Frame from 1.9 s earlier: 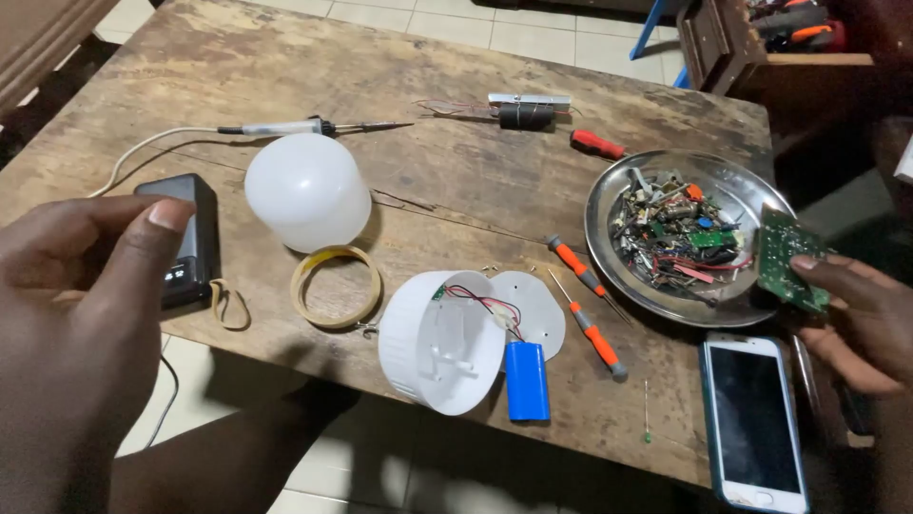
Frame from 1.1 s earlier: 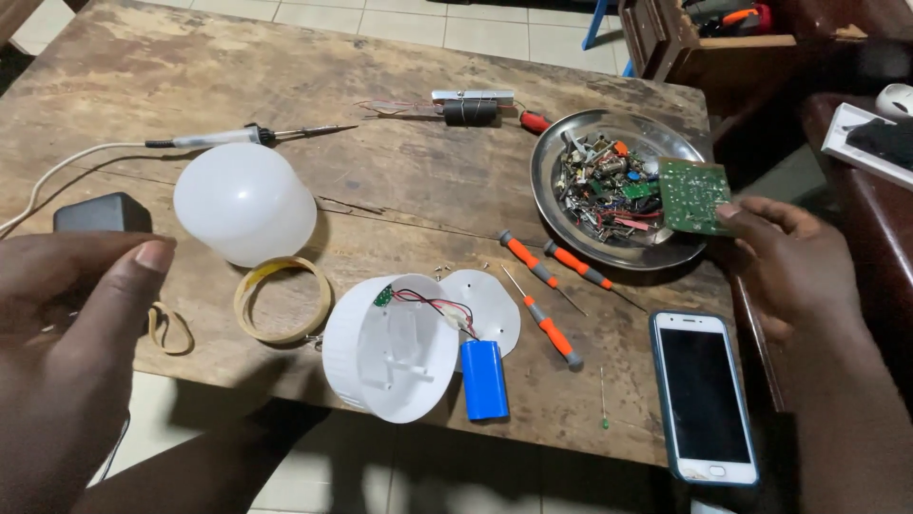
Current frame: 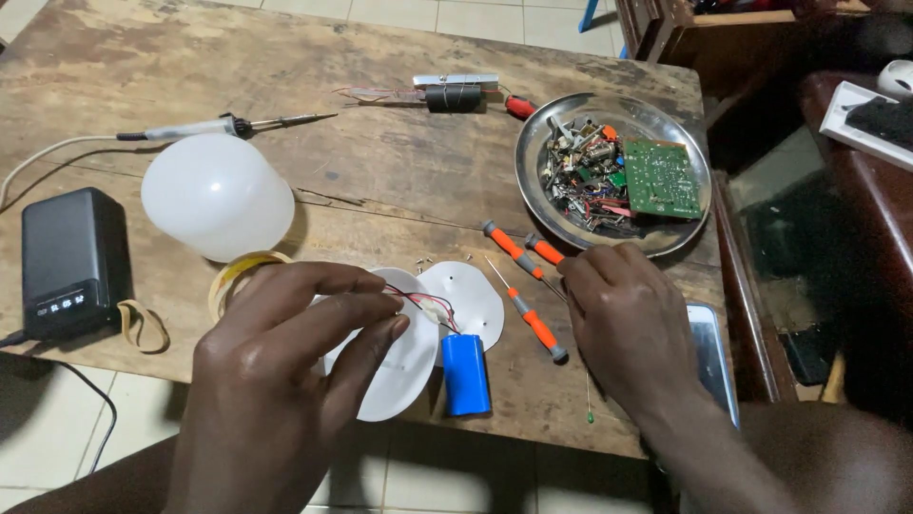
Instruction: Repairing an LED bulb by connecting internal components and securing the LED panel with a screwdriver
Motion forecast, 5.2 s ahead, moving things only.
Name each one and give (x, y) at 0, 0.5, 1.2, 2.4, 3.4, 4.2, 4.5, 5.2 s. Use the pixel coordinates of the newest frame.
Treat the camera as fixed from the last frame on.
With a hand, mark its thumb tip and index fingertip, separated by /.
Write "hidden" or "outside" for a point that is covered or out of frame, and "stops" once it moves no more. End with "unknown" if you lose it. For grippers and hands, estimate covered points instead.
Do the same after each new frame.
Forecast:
orange and grey screwdriver: (548, 253) (557, 258) (594, 308) (560, 341) (607, 326) (603, 328) stops
left hand: (399, 320)/(399, 313) (415, 322)/(414, 315) (466, 348)/(466, 350) (435, 336)/(432, 353) (472, 389)/(457, 379) (506, 397)/(505, 365) (498, 392)/(508, 351) (500, 398)/(511, 348)
right hand: (577, 286)/(568, 273) (569, 284)/(560, 245) (579, 323)/(581, 296) (533, 364)/(566, 336) (586, 330)/(609, 324) (572, 337)/(588, 336) stops

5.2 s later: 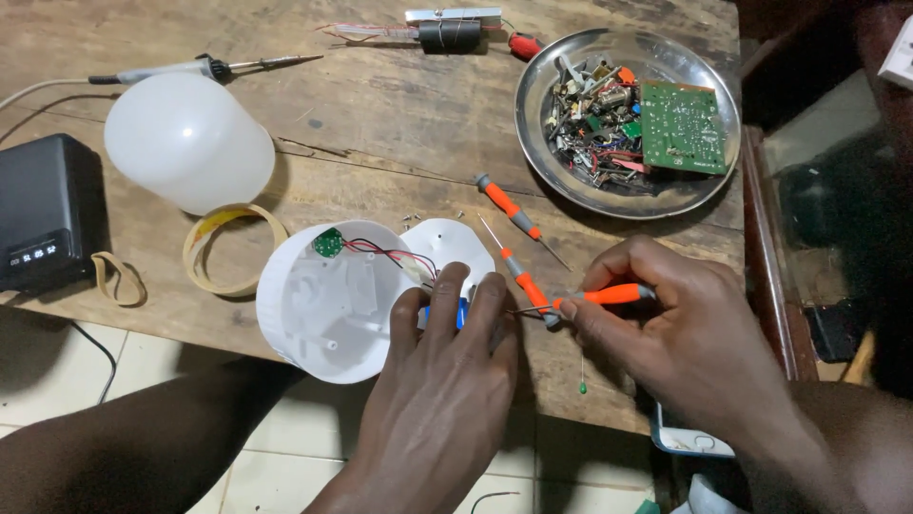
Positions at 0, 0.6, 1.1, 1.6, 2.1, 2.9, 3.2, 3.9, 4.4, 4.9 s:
blue battery pack: (458, 314) (458, 314) (458, 314) (458, 314) (458, 314) (458, 314) (458, 314) (458, 314) (433, 305) (431, 304)
left hand: (490, 369)/(505, 316) (487, 362)/(495, 326) (487, 368)/(494, 317) (491, 369)/(498, 318) (497, 366)/(503, 320) (497, 366)/(501, 314) (498, 364)/(498, 326) (476, 351)/(473, 340) (491, 365)/(492, 344) (492, 364)/(489, 345)
right hand: (565, 308)/(590, 302) (567, 307)/(586, 303) (568, 304)/(588, 295) (568, 291)/(588, 295) (569, 293)/(588, 297) (569, 291)/(588, 293) (570, 293)/(588, 293) (575, 288)/(593, 290) (569, 293)/(586, 293) (568, 291)/(585, 294)

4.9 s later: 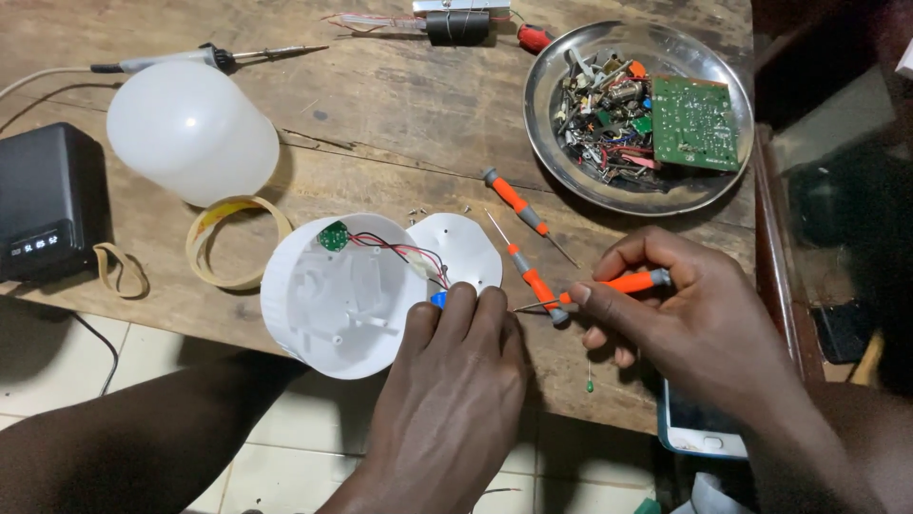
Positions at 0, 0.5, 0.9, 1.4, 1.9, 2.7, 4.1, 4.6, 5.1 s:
orange and grey screwdriver: (608, 287) (608, 287) (609, 285) (615, 283) (618, 282) (629, 277) (666, 265) (665, 264) (655, 266)
blue battery pack: (439, 300) (438, 299) hidden hidden hidden hidden (455, 340) stops
left hand: (499, 361)/(496, 342) (496, 366)/(496, 344) (495, 355)/(493, 336) (507, 323)/(503, 327) (518, 305)/(515, 305) (501, 324)/(505, 325) (526, 280)/(527, 266) (526, 280)/(528, 257) (516, 279)/(519, 265)
right hand: (577, 288)/(594, 292) (577, 289)/(596, 291) (577, 289)/(596, 291) (583, 287)/(601, 286) (588, 282)/(606, 282) (594, 280)/(612, 283) (633, 259)/(662, 260) (634, 260)/(662, 257) (630, 265)/(654, 259)

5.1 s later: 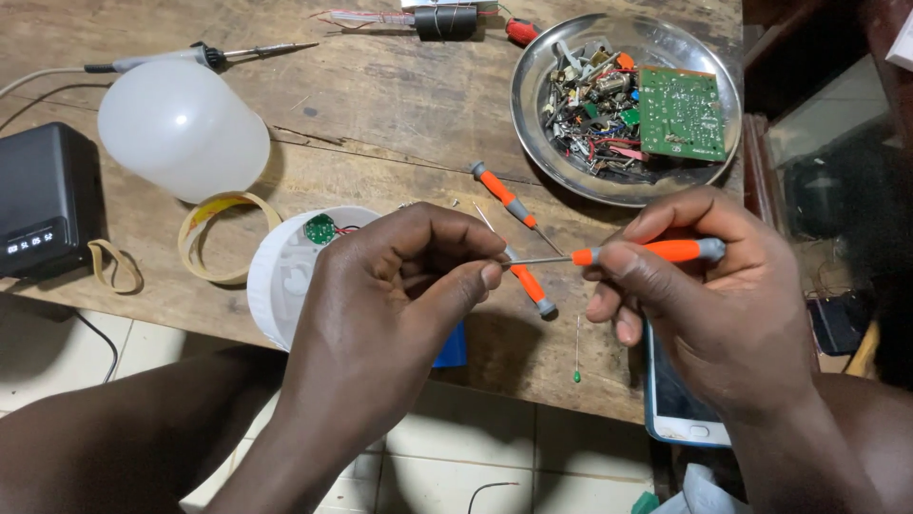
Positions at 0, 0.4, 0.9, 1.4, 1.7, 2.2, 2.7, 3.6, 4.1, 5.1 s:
orange and grey screwdriver: (635, 253) (525, 290) (502, 295) (508, 290) (509, 293) (464, 284) (430, 271) (423, 254) stops
white plastic bulb housing: (290, 274) (290, 274) (290, 274) (290, 274) (290, 274) (290, 274) (325, 288) (336, 286) stops
left hand: (496, 266)/(498, 253) (440, 257)/(451, 214) (437, 264)/(444, 208) (445, 263)/(449, 215) (431, 261)/(427, 202) (311, 271)/(250, 196) (342, 306)/(325, 246) (342, 299)/(322, 234) (334, 310)/(311, 227) (341, 313)/(317, 228)
right hand: (610, 252)/(634, 246) (513, 312)/(531, 273) (499, 320)/(508, 289) (504, 318)/(516, 286) (506, 318)/(518, 289) (457, 310)/(472, 279) (422, 291)/(432, 267) (406, 265)/(416, 252) (401, 261)/(412, 246) (399, 260)/(410, 250)

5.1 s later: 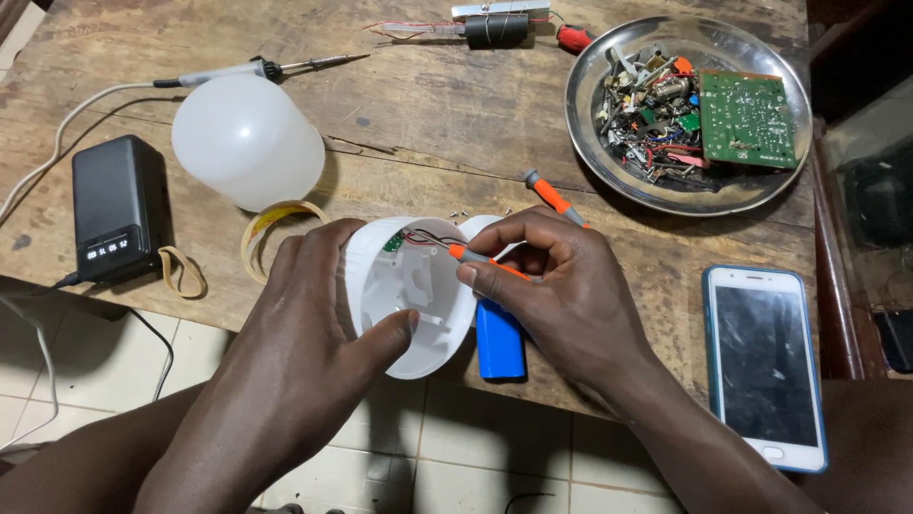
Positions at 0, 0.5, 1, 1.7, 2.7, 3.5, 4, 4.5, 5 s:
orange and grey screwdriver: (479, 261) (482, 260) (485, 257) (483, 259) (473, 250) (486, 251) (482, 253) (492, 248) (501, 243)
white plastic bulb housing: (408, 297) (408, 296) (412, 295) (411, 295) (418, 296) (421, 295) (421, 297) (426, 295) (432, 295)
right hand: (461, 270)/(470, 260) (464, 267)/(470, 255) (464, 257)/(471, 242) (462, 260)/(465, 243) (459, 256)/(466, 236) (451, 246)/(467, 245) (461, 255)/(461, 239) (446, 242)/(463, 243) (456, 238)/(472, 237)

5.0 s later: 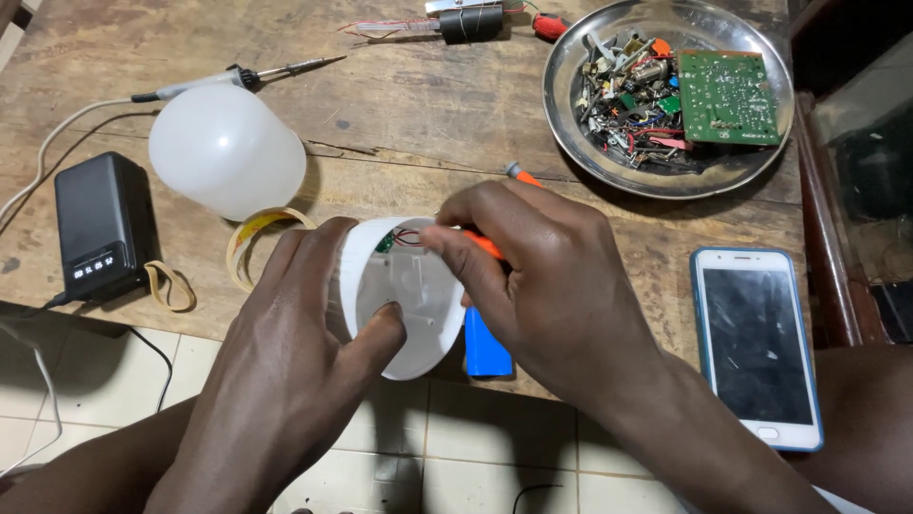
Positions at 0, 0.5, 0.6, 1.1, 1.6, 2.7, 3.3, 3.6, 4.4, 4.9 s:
orange and grey screwdriver: (474, 240) (468, 237) (471, 232) (461, 235) (437, 220) (416, 208) (465, 189) (437, 202) (459, 193) (442, 199)
white plastic bulb housing: (399, 297) (401, 296) (403, 296) (400, 290) (400, 283) stops
left hand: (393, 314)/(373, 244) (390, 307)/(368, 229) (389, 310)/(364, 224) (371, 304)/(368, 229) (361, 282)/(367, 221) (369, 286)/(369, 210) (365, 284)/(371, 213) (362, 282)/(373, 214) (364, 277)/(380, 217) (364, 282)/(381, 213)
right hand: (427, 237)/(445, 235) (439, 247)/(445, 217) (436, 232)/(451, 223) (429, 235)/(458, 244) (427, 229)/(451, 232) (412, 228)/(393, 183) (418, 198)/(490, 202) (425, 212)/(458, 198) (424, 200)/(502, 219) (441, 206)/(453, 187)

